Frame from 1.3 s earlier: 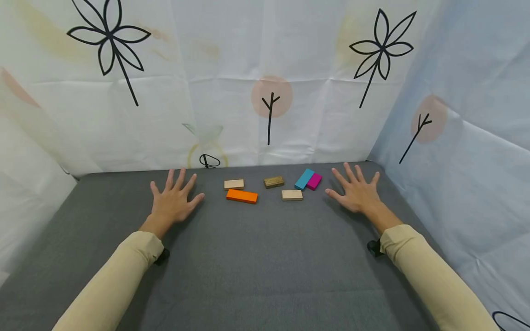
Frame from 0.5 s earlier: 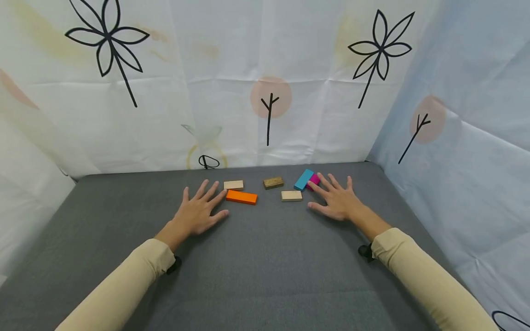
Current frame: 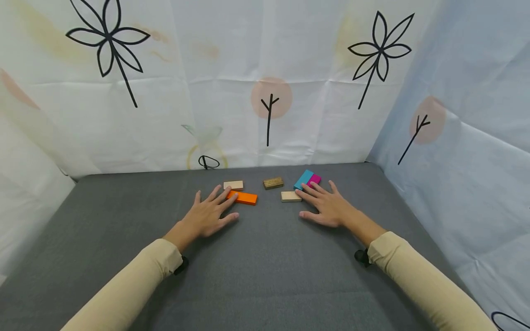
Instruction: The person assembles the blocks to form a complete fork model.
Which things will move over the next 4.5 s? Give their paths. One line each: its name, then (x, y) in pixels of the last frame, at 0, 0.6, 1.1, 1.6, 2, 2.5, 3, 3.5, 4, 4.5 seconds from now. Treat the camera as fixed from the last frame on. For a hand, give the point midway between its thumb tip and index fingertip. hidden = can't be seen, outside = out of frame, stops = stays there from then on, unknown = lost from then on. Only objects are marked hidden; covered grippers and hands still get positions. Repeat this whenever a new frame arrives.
long orange block: hidden hidden hidden (251, 203) (257, 206) (255, 206) (258, 205) (259, 205) (263, 206) (266, 207)
short pale wooden block: (291, 196) (291, 196) (290, 200) (288, 204) (286, 209) (284, 213) (282, 221) (278, 224) (277, 228) (275, 231)
right hand: (298, 202) (295, 206) (294, 209) (293, 213) (290, 220) (288, 226) (285, 235) (281, 236) (277, 243) (278, 242)

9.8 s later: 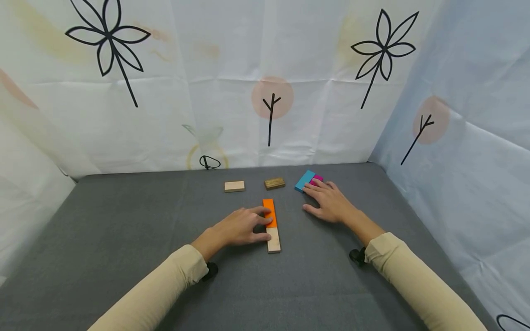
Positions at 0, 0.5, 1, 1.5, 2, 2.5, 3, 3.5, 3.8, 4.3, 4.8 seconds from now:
long blue block: (305, 180) (298, 186) (295, 187) (287, 192) (281, 193) (273, 195) (269, 195) (266, 196) (266, 197) (268, 196) hidden
right hand: (302, 198) (292, 203) (300, 196) (291, 201) (289, 203) (281, 203) stops

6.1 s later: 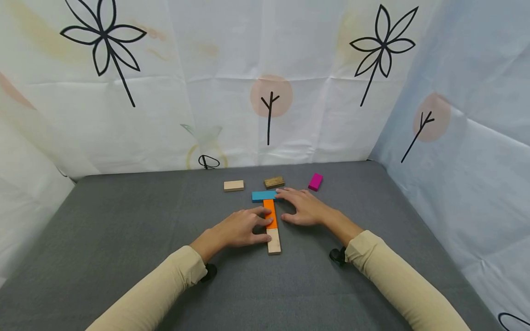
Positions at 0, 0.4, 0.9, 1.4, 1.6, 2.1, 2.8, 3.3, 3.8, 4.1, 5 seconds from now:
right hand: (277, 207) (277, 206) (276, 206) (274, 194) (271, 188) (271, 187) (272, 187) (270, 187) (270, 189) stops

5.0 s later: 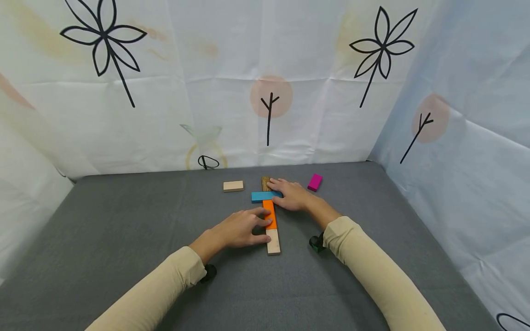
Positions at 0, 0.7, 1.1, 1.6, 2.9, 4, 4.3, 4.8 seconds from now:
short magenta block: (315, 182) (315, 182) (315, 182) (315, 182) (297, 181) (286, 183) stops
right hand: (268, 191) (268, 192) (268, 192) (289, 186) (300, 187) (289, 189) stops

